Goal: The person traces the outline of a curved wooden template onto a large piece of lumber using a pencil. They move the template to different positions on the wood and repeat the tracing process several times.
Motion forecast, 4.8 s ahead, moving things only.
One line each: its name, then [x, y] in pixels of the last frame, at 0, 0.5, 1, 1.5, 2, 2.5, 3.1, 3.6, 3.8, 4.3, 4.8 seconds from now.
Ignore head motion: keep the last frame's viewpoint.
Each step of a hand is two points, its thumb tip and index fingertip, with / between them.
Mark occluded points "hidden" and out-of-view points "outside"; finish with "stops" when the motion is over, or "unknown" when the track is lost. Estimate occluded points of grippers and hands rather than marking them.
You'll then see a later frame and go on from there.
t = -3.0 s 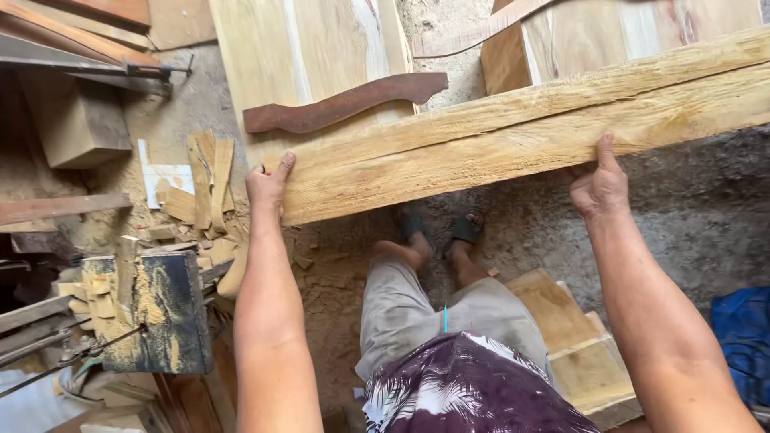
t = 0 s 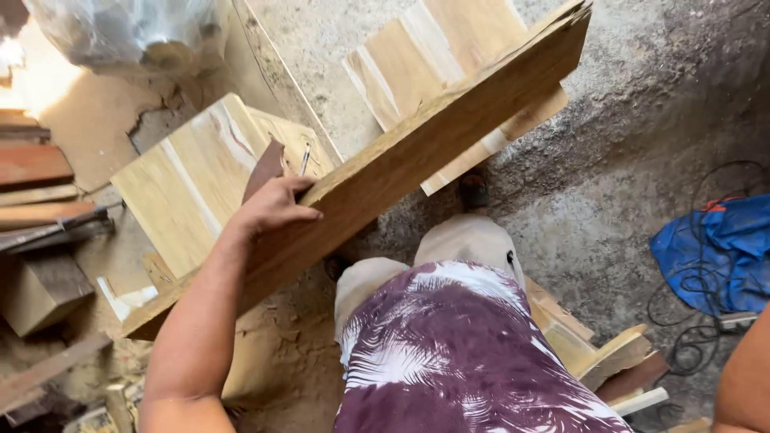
long yellowish lumber plank: [367, 178] [383, 168] stops
long pale curved wooden template: hidden [509, 147] [430, 156] [392, 160] [387, 170] [388, 169] [397, 181] [476, 145] [470, 151] [471, 128] [405, 172]
pencil: [304, 159] [307, 153] [424, 176] [247, 228] [155, 306] [157, 304] [160, 301] [249, 299] [278, 298] [239, 293] [249, 249]
left hand: [315, 212]/[314, 176] [325, 188]/[320, 163] [452, 230]/[429, 175] [283, 262]/[267, 237] [204, 283]/[186, 288] [184, 296]/[175, 302] [203, 278]/[177, 280] [282, 267]/[252, 265] [320, 278]/[295, 272] [285, 249]/[228, 235] [287, 250]/[269, 232]

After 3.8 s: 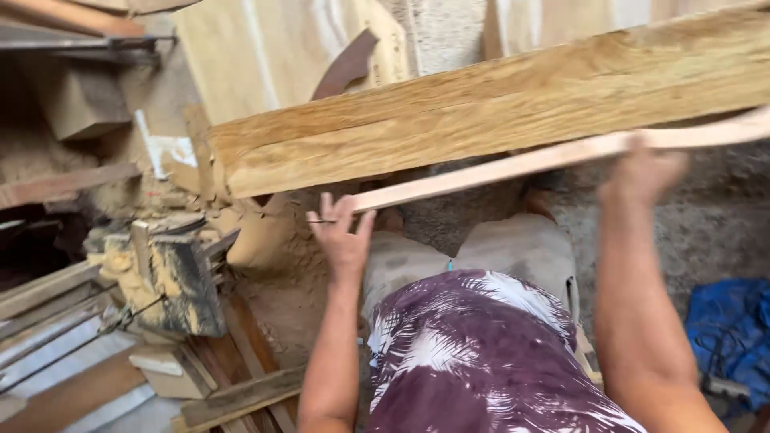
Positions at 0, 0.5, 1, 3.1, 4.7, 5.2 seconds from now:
long pale curved wooden template: [602, 146] [632, 124] [512, 135] [484, 135] stops
pencil: [322, 220] [298, 215] [309, 159] hidden hidden [211, 191]
left hand: [369, 215]/[347, 199] [356, 182]/[306, 149] [346, 173]/[335, 146] [259, 193]/[248, 184] [259, 193]/[250, 184] [278, 198]/[250, 179]
right hand: [641, 131]/[653, 126] [510, 127]/[544, 115] [625, 88]/[659, 56] [732, 100]/[733, 80] unknown

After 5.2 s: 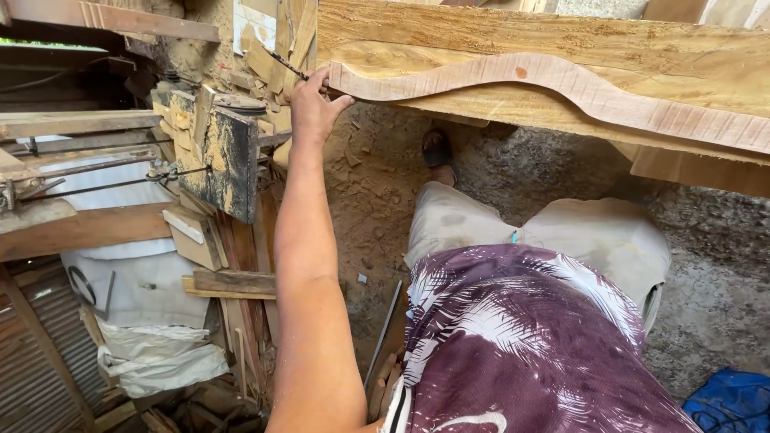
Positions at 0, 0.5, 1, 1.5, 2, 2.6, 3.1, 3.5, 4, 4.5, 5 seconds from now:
long pale curved wooden template: [614, 106] [632, 98] [769, 128] outside outside outside outside outside [665, 119] [631, 121] [702, 113]
pencil: [289, 66] [494, 72] outside outside outside outside outside outside [728, 66] [699, 136] outside
left hand: [351, 102]/[331, 69] [353, 86]/[339, 61] outside outside outside outside outside outside [732, 71]/[744, 64] [699, 149]/[721, 136] outside

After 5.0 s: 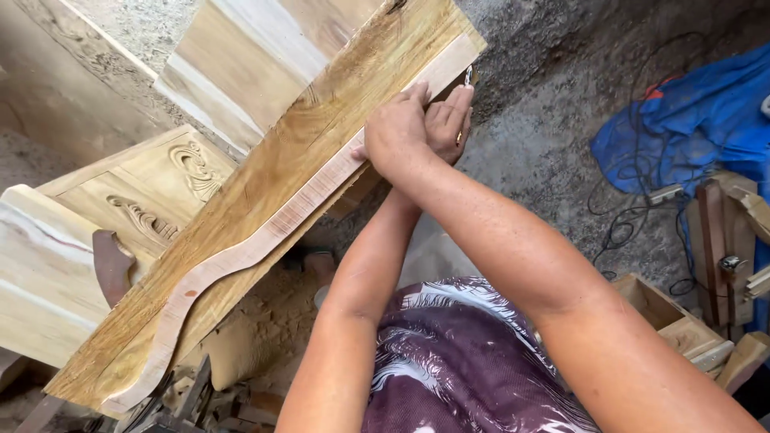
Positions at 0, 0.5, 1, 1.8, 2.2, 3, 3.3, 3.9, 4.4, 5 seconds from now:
long pale curved wooden template: [286, 220] [279, 229] [304, 206] [297, 206] [300, 206] [242, 252] [243, 253] [173, 317] [185, 297] [240, 242]
pencil: [466, 96] [355, 205] [241, 316] [271, 213] [276, 198] [122, 368] [137, 355] [85, 428] [111, 411] [106, 402]
left hand: [466, 113]/[468, 87] [423, 173]/[416, 159] [248, 316]/[239, 303] [280, 212]/[277, 197] [279, 197]/[280, 192] [130, 356]/[133, 350] [141, 349]/[146, 342] [91, 423]/[81, 418] [132, 411]/[110, 412] [111, 393]/[111, 388]
right hand: [364, 151]/[401, 117] [357, 159]/[391, 128] [383, 145]/[434, 109] [271, 288]/[252, 261] [271, 288]/[253, 260] [263, 288]/[239, 267] [266, 285]/[244, 263] [231, 281]/[254, 238] [214, 279]/[262, 231] [214, 281]/[254, 218]

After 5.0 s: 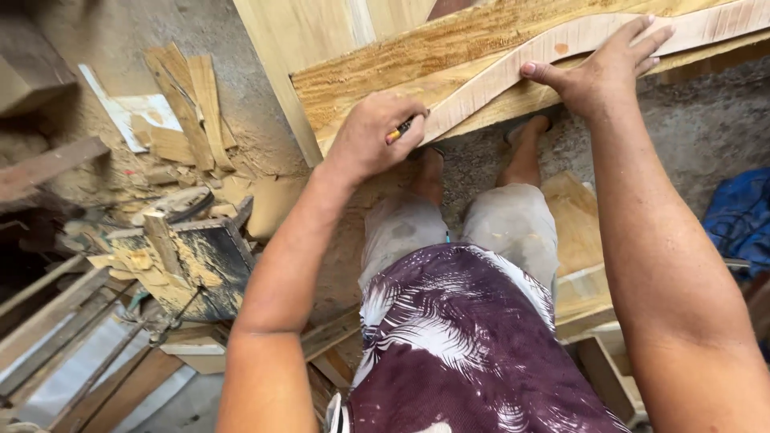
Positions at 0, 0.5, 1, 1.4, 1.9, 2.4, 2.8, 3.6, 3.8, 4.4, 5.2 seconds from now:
long pale curved wooden template: [626, 30] [616, 27] [600, 27] [612, 20] [620, 20] [526, 66] [619, 73] [646, 38] [661, 36] [647, 33] [656, 27]
pencil: [405, 126] [393, 128] [319, 121] [298, 131] [314, 186] [350, 225] [384, 195] [531, 113] [645, 70] [705, 102] outside
left hand: [424, 117]/[426, 111] [409, 124]/[414, 115] [335, 131]/[342, 124] [319, 132]/[322, 124] [320, 173]/[312, 156] [352, 215]/[334, 200] [374, 184]/[357, 178] [522, 106]/[506, 101] [633, 57]/[608, 56] [707, 78]/[695, 77] outside
right hand: [530, 70]/[657, 11] [531, 73]/[651, 13] [538, 73]/[656, 11] [547, 64]/[670, 1] [543, 61]/[672, 8] [510, 71]/outside [517, 70]/[472, 101] [538, 62]/[478, 92] [534, 62]/[474, 93] [516, 58]/[473, 66] [536, 113]/[515, 83]

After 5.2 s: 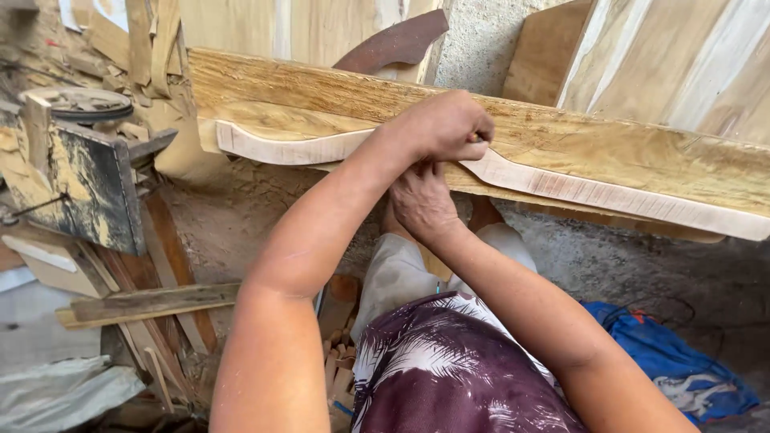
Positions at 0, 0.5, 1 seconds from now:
long pale curved wooden template: [499, 171] [497, 179] [474, 164]
pencil: [476, 138] [384, 138] [295, 137]
left hand: [479, 144]/[483, 140] [471, 150]/[478, 148] [309, 146]/[312, 139]
right hand: [398, 191]/[392, 159] [400, 190]/[393, 158] [390, 185]/[370, 146]

